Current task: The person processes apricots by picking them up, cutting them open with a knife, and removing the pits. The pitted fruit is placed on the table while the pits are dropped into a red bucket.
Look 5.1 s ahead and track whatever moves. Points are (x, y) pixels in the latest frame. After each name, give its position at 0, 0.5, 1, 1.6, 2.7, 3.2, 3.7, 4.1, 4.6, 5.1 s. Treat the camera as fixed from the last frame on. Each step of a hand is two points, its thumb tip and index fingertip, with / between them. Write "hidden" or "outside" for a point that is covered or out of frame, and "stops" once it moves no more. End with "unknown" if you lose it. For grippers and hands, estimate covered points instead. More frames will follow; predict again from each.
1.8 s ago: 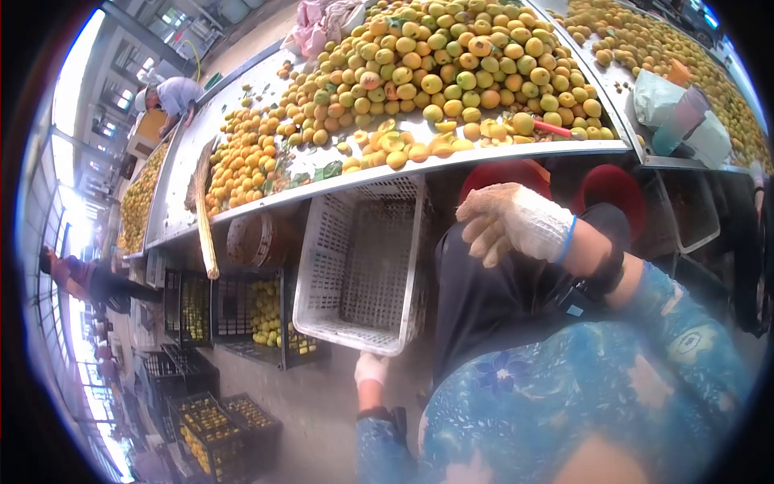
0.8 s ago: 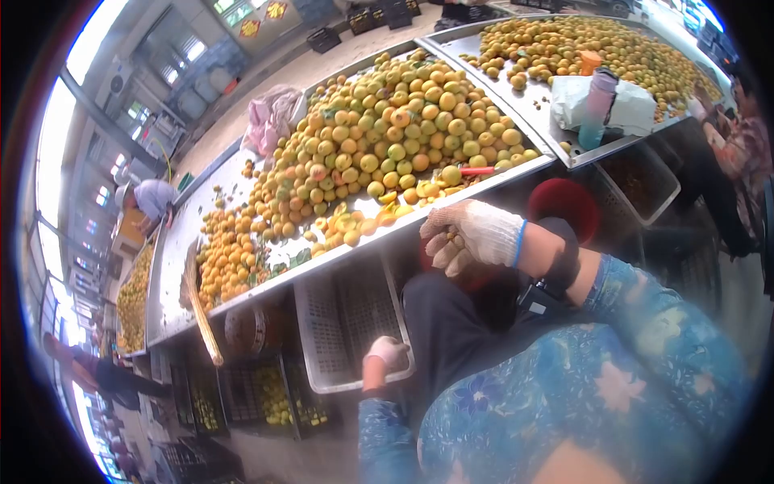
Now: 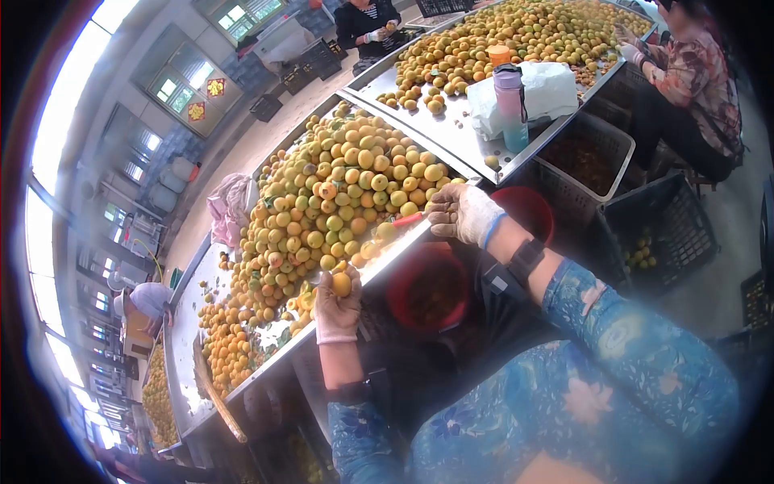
red-handled knife: (403, 221) (392, 217) (381, 212) (357, 218) (359, 240) (357, 229) (356, 236) stops
yellow-orange apricot: (342, 284) (342, 239) (347, 233) (352, 234) (354, 246) (341, 234) (341, 237) (342, 235) (348, 244) (353, 231)
left hand: (322, 269)/(337, 264) (335, 235)/(335, 227) (336, 235)/(339, 227) (349, 234)/(354, 228) (345, 238)/(355, 241) (329, 237)/(338, 226) (330, 239)/(340, 228) (337, 233)/(342, 232) (332, 243)/(350, 235) (356, 226)/(356, 226)
right hand: (443, 187)/(436, 199) (392, 207)/(397, 204) (391, 211)/(395, 208) (364, 223)/(363, 229) (367, 249)/(367, 244) (361, 237)/(366, 234) (359, 244)/(363, 237) (356, 243)/(367, 240) (361, 244)/(369, 247) (368, 242)/(372, 241)

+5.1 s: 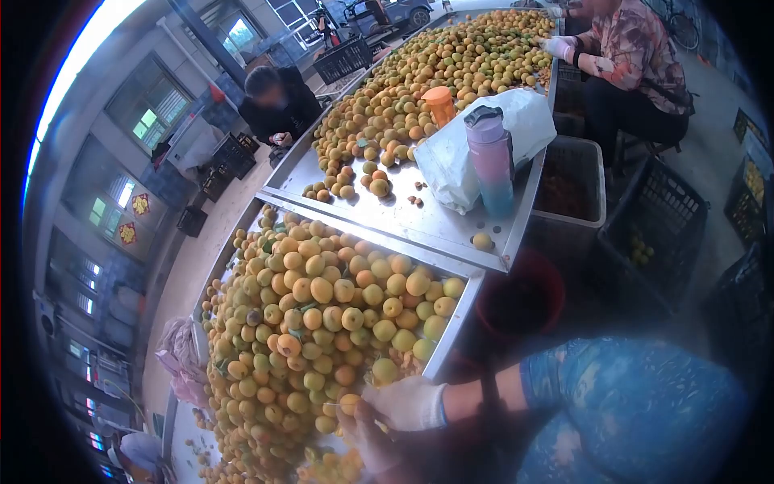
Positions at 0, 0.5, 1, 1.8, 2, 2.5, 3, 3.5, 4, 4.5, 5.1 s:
red-handled knife: (363, 409) (363, 407) (364, 405) (372, 366) (375, 356) (381, 329) (388, 320) (390, 310) (383, 315) (370, 349) (394, 309)
yellow-orange apricot: (351, 404) (356, 407) (367, 403) (359, 415) (360, 421) (374, 410) (375, 412) (383, 410) (399, 405) (413, 411) (381, 404)
left hand: (356, 403)/(349, 392) (351, 406)/(357, 398) (373, 401)/(362, 391) (350, 413)/(345, 398) (341, 418)/(344, 400) (359, 403)/(357, 393) (350, 403)/(360, 391) (349, 399)/(373, 384) (362, 394)/(397, 386) (373, 392)/(395, 388) (347, 403)/(374, 384)
right hand: (379, 414)/(382, 406) (383, 417)/(383, 408) (383, 414)/(378, 406) (375, 425)/(372, 412) (377, 429)/(353, 409) (360, 343)/(362, 343) (368, 329)/(380, 343) (372, 319)/(369, 329) (363, 325)/(353, 333) (350, 362)/(342, 366) (376, 304)/(371, 315)

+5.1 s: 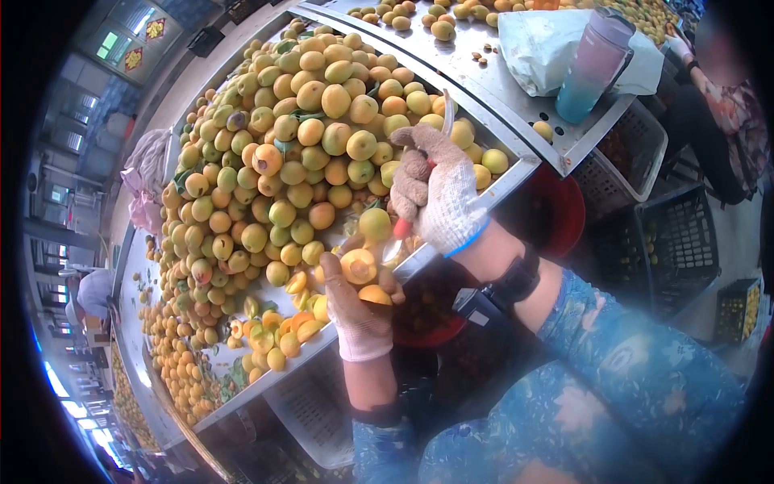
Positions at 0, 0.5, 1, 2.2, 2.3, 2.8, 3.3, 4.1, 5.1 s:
red-handled knife: (438, 145) (331, 235) (408, 151) (410, 138) (401, 156) (381, 186) (376, 201) (378, 203) (370, 208)
yellow-orange apricot: (362, 271) (348, 266) (265, 335) hidden hidden hidden hidden hidden hidden
yellow apricot halves: hidden hidden hidden hidden hidden (321, 241) (322, 253) (304, 256) (322, 268)
left hand: (318, 257)/(361, 240) (290, 267)/(335, 223) (228, 316)/(255, 302) (336, 221)/(319, 231) (352, 234)/(333, 234) (314, 243)/(303, 233) (357, 272)/(328, 251) (319, 260)/(311, 253) (330, 280)/(320, 271)
right hand: (417, 128)/(403, 141) (344, 260)/(350, 241) (380, 172)/(385, 178) (392, 152)/(393, 161) (391, 170)/(394, 175) (393, 205)/(390, 196) (386, 224)/(389, 213) (386, 221)/(388, 215) (381, 228)/(381, 228)

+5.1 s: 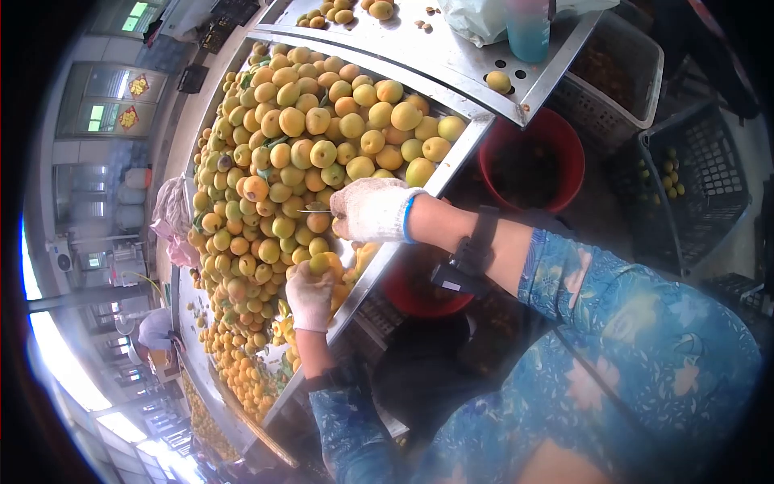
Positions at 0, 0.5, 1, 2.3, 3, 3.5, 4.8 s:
red-handled knife: (331, 212) (331, 206) (335, 191) (335, 199) (329, 190) (328, 195) (329, 204)
yellow apricot halves: (322, 265) (325, 391) hidden hidden hidden hidden hidden
left hand: (330, 274)/(321, 268) (304, 370)/(285, 361) (366, 262)/(365, 238) (302, 353)/(291, 336) (342, 273)/(326, 274) (313, 284)/(304, 287) (332, 311)/(312, 280)
right hand: (342, 227)/(350, 225) (337, 221)/(347, 214) (342, 206)/(350, 198) (348, 215)/(353, 206) (335, 205)/(341, 195) (333, 211)/(341, 202) (338, 215)/(348, 209)

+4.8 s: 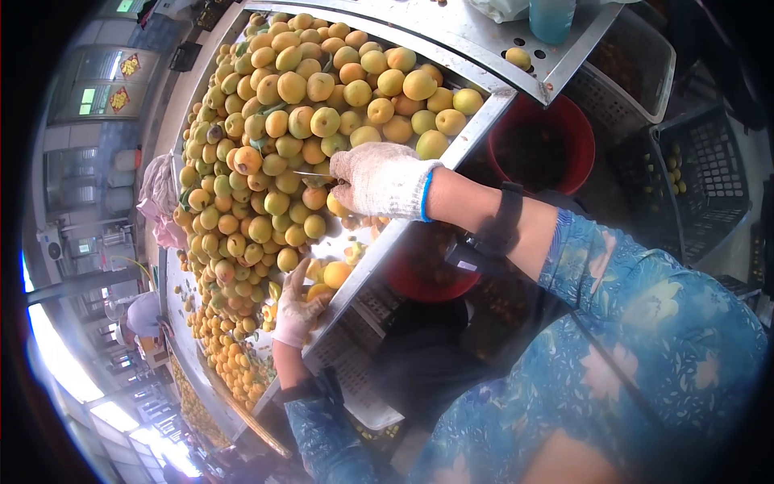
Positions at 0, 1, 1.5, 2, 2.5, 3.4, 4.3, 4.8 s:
red-handled knife: (331, 177) (326, 194) (323, 192) (323, 200) (320, 205) (325, 187) (321, 201) (324, 206)
orange apricot halves: (318, 294) (320, 393) hidden hidden hidden hidden hidden hidden
cut apricot pieces: hidden hidden (322, 299) (316, 294) (294, 378) hidden hidden hidden
large orange apricot half: (337, 275) (337, 275) (337, 275) (337, 275) (337, 275) (295, 301) hidden hidden
left hand: (329, 296)/(307, 262) (292, 369)/(276, 357) (323, 296)/(315, 291) (329, 287)/(320, 290) (290, 363)/(277, 361) (293, 298)/(276, 293) (317, 310)/(282, 289) (291, 315)/(269, 309)
right hand: (342, 189)/(352, 183) (335, 207)/(342, 199) (329, 202)/(339, 200) (332, 214)/(337, 203) (330, 220)/(330, 206) (331, 196)/(344, 196) (328, 214)/(340, 202) (334, 221)/(340, 206)

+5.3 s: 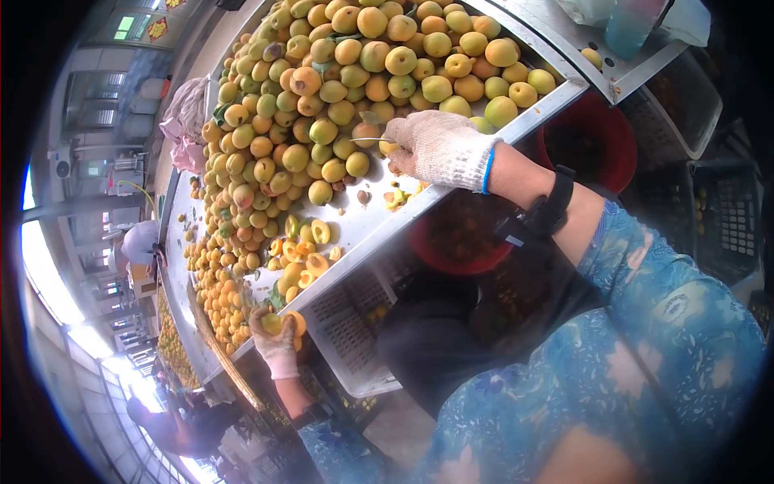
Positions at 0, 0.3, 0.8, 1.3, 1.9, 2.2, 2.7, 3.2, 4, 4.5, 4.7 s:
red-handled knife: (386, 140) (383, 140) (385, 137) (386, 135) (388, 131) (386, 131) (389, 135) (384, 146) (381, 156) stops
yellow-green apricot half: hidden hidden hidden hidden hidden hidden (286, 284) (293, 267) (288, 325) hidden hidden
left hand: (291, 318)/(267, 310) (292, 318)/(281, 315) (313, 263)/(301, 270) (310, 252)/(303, 263) (329, 258)/(303, 264) (302, 267)/(290, 275) (290, 282)/(256, 274) (312, 268)/(283, 258) (291, 326)/(282, 315) (301, 282)/(284, 286) (310, 280)/(295, 282)

